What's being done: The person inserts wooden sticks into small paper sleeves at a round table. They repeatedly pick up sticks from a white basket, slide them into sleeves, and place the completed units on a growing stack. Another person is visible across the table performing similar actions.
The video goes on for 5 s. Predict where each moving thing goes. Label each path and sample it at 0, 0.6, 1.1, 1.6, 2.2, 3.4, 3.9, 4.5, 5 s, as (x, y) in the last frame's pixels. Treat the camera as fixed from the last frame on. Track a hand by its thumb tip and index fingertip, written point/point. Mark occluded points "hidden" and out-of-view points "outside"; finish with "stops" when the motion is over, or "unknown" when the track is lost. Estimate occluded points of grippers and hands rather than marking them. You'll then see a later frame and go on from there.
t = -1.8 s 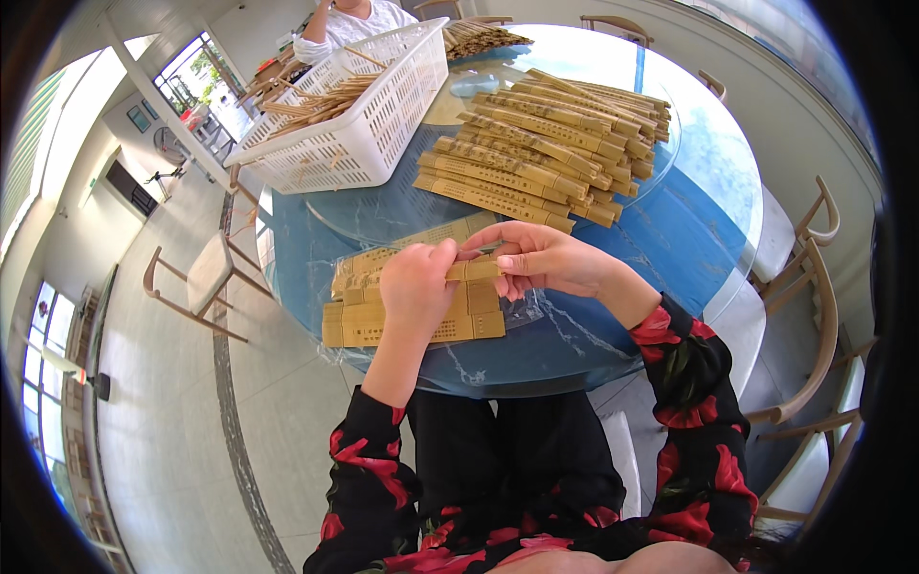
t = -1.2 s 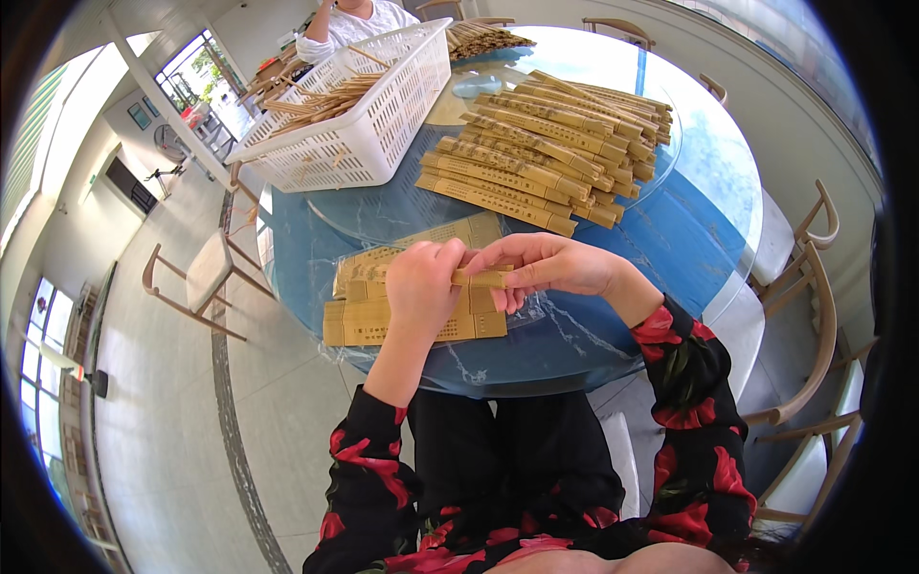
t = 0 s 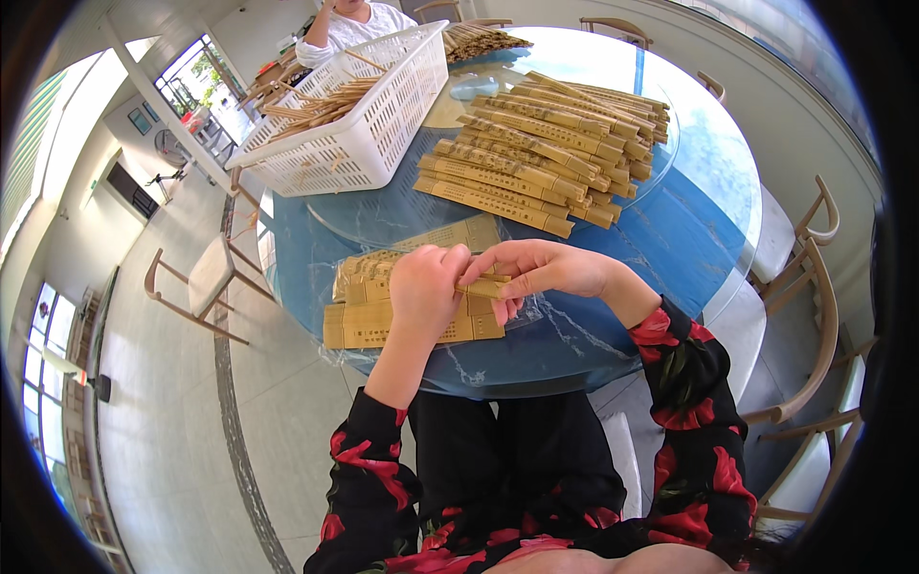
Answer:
filled brown paper sleeve: (471, 284) (470, 285) (470, 284) (469, 285) (469, 285) (464, 247) (552, 154) hidden hidden
left hand: (463, 269)/(459, 268) (469, 270)/(459, 268) (468, 271)/(459, 269) (467, 272)/(458, 269) (468, 272)/(460, 270) (452, 246)/(450, 218) (435, 236)/(433, 223) (459, 252)/(455, 246) (478, 273)/(476, 262)
right hand: (501, 292)/(466, 286) (500, 292)/(464, 286) (500, 291)/(466, 289) (498, 292)/(467, 290) (498, 292)/(466, 291) (503, 235)/(484, 249) (593, 147)/(574, 145) (534, 179)/(528, 180) (501, 271)/(505, 265)

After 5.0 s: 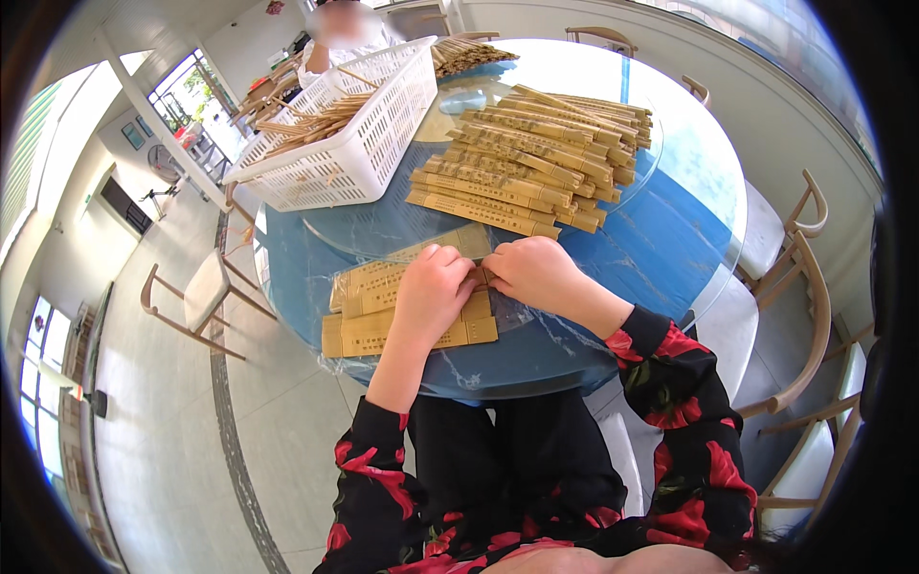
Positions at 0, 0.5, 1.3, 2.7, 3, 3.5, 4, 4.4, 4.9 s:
printed brown paper sleeve: hidden hidden hidden (424, 307) (424, 307) (424, 307) (424, 307) (423, 310) (409, 266)
wooden chopstick: hidden hidden hidden (295, 131) (475, 267) (518, 249) (525, 245) (524, 268) (519, 271)
wooden chopstick: hidden hidden hidden (535, 169) (537, 208) (536, 260) (542, 252) (535, 274) (517, 266)
left hand: (472, 281)/(469, 270) (473, 270)/(469, 259) (347, 116)/(348, 109) (251, 161)/(253, 160) (367, 299)/(371, 299) (469, 323)/(453, 298) (481, 337)/(469, 303) (479, 339)/(472, 319) (444, 263)/(442, 245)
right hand: (494, 279)/(497, 273) (486, 277)/(490, 273) (475, 292)/(470, 281) (508, 241)/(506, 233) (477, 302)/(451, 268) (490, 250)/(496, 248) (497, 244)/(500, 239) (490, 280)/(493, 273) (490, 276)/(492, 272)

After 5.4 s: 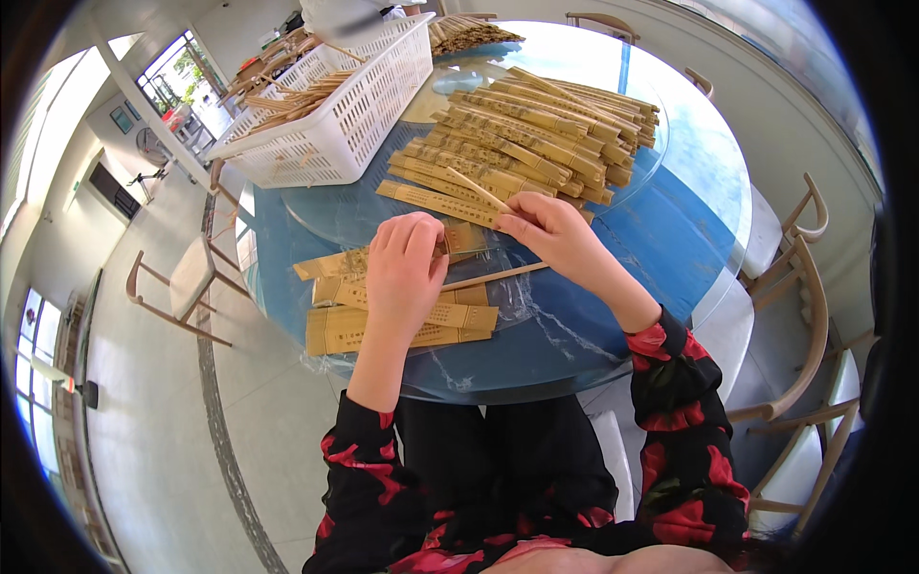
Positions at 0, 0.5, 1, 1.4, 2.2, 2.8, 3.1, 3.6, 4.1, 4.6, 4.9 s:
printed brown paper sleeve: (382, 257) (422, 262) (436, 268) (477, 189) (422, 235) (408, 270) stops
wooden chopstick: (503, 207) (507, 208) (511, 215) (566, 166) (503, 235) (523, 235) (523, 252) (515, 258) stops
left hand: (439, 257)/(439, 234) (453, 261)/(461, 244) (474, 261)/(460, 262) (401, 222)/(395, 227) (437, 236)/(429, 220) (442, 253)/(437, 258) (444, 256)/(435, 265) (443, 261)/(432, 277) (448, 260)/(439, 275) (451, 261)/(442, 275) (447, 264)/(456, 262)
right hand: (500, 221)/(508, 225) (508, 227)/(510, 235) (499, 234)/(497, 230) (546, 168)/(546, 171) (484, 247)/(496, 247) (492, 225)/(491, 236) (489, 251)/(495, 264) (484, 267)/(484, 274) (489, 273)/(490, 279) stops

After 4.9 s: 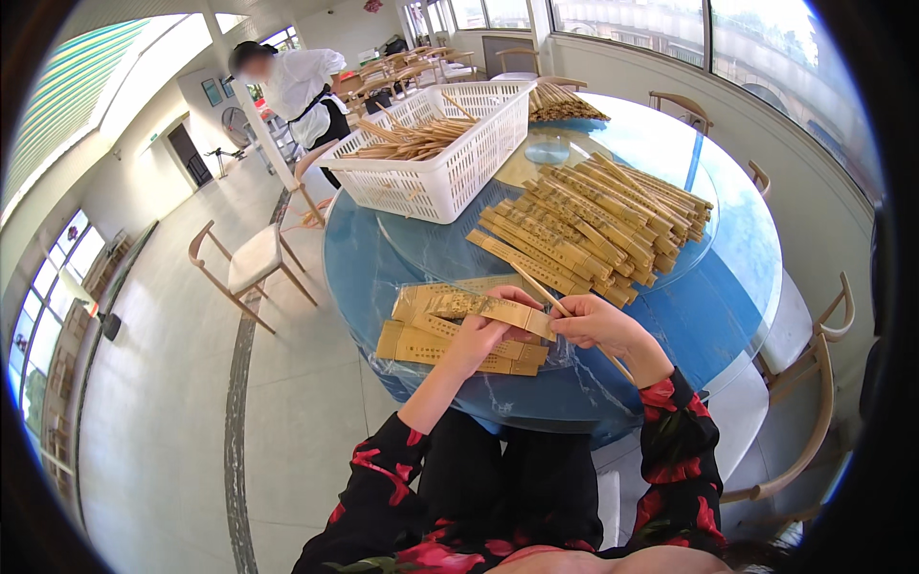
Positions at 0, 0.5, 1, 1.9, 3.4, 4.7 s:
printed brown paper sleeve: (485, 307) (530, 295) (536, 311) (536, 314) (603, 307) (597, 326)
wooden chopstick: (574, 319) (603, 321) (611, 367) (607, 369) (639, 369) (638, 376)
small stack of flat paper sleeves: (459, 347) (459, 347) (459, 347) (459, 347) (465, 340) (496, 365)
left hand: (514, 310)/(522, 310) (512, 343)/(514, 338) (526, 336)/(526, 335) (524, 335)/(523, 335) (453, 360)/(464, 318) (489, 390)/(494, 356)
right hand: (550, 325)/(552, 328) (583, 314)/(586, 317) (594, 350)/(598, 350) (594, 350)/(597, 352) (643, 334)/(642, 338) (630, 358)/(630, 357)

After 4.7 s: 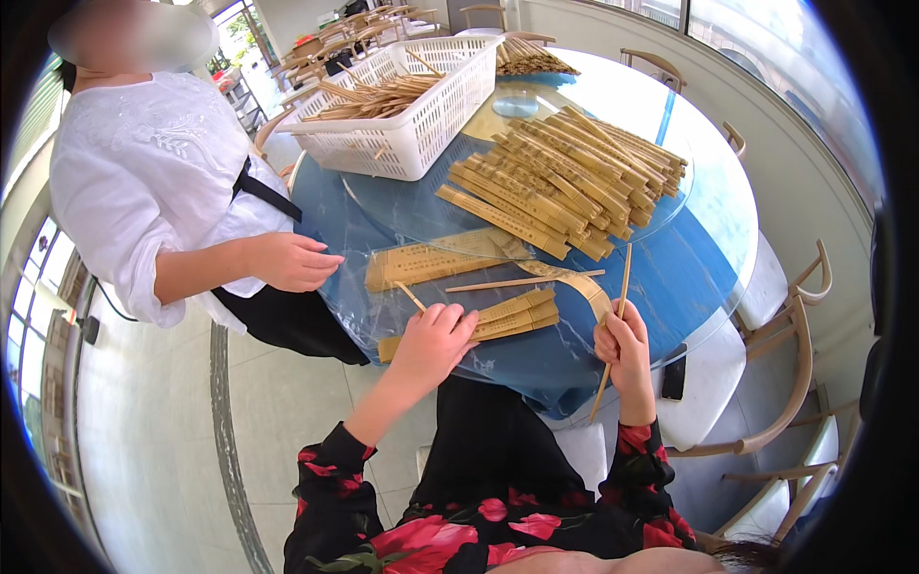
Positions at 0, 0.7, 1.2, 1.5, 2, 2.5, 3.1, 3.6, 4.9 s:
printed brown paper sleeve: (574, 280) (573, 283) (567, 284) (572, 285) (571, 286) (571, 285) (569, 285) (567, 283) (445, 259)
wooden chopstick: (617, 330) (616, 331) (610, 331) (610, 331) (613, 330) (612, 332) (613, 331) (615, 331) (537, 270)
small stack of flat paper sleeves: (474, 323) (483, 326) (483, 326) (486, 324) (488, 321) (488, 321) (481, 321) (479, 325) (463, 302)
left hand: (468, 349)/(471, 313) (370, 305)/(364, 295) (368, 330)/(379, 320) (447, 348)/(446, 320) (477, 346)/(476, 314) (480, 347)/(480, 312) (516, 336)/(514, 301) (517, 337)/(513, 301) (508, 289)/(511, 261)
right hand: (609, 312)/(609, 311) (606, 316)/(605, 313) (599, 317)/(598, 316) (599, 316)/(598, 315) (600, 318)/(601, 318) (601, 318)/(601, 317) (602, 318)/(601, 316) (604, 317)/(603, 316) (515, 273)/(523, 269)

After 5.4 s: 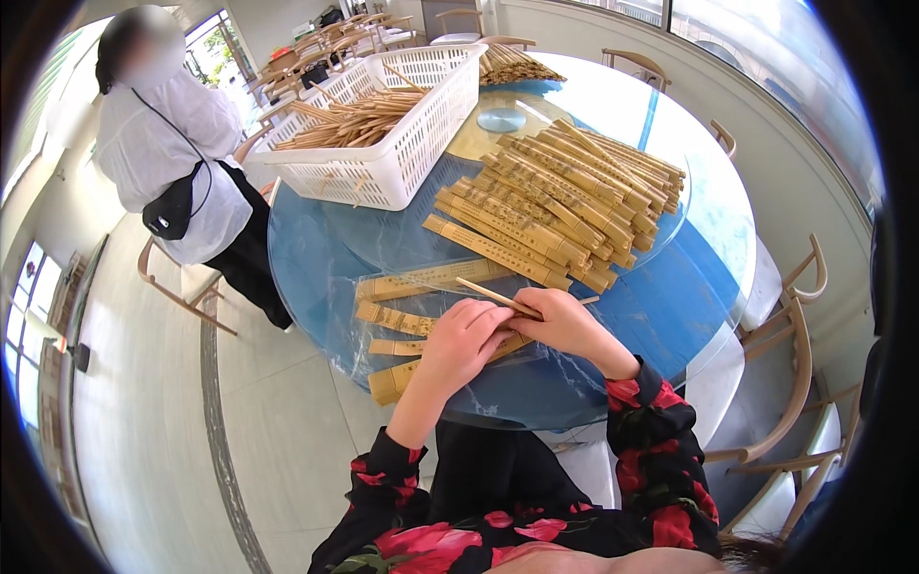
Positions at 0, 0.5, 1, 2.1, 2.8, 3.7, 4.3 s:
printed brown paper sleeve: (428, 326) (427, 337) (422, 336) (417, 342) (436, 351) (435, 373) (448, 392)
wooden chopstick: (528, 310) (545, 299) (586, 285) (566, 310) (540, 379) (519, 430) (519, 428)
left hand: (503, 333)/(506, 310) (498, 325)/(498, 301) (485, 319)/(484, 295) (482, 326)/(491, 283) (444, 410)/(418, 378) (476, 413)/(498, 403) (482, 420)/(487, 394)
right hand: (512, 322)/(516, 313) (527, 300)/(522, 290) (564, 294)/(556, 287) (546, 315)/(541, 309) (508, 372)/(501, 379) (494, 417)/(494, 425) (496, 415)/(498, 420)

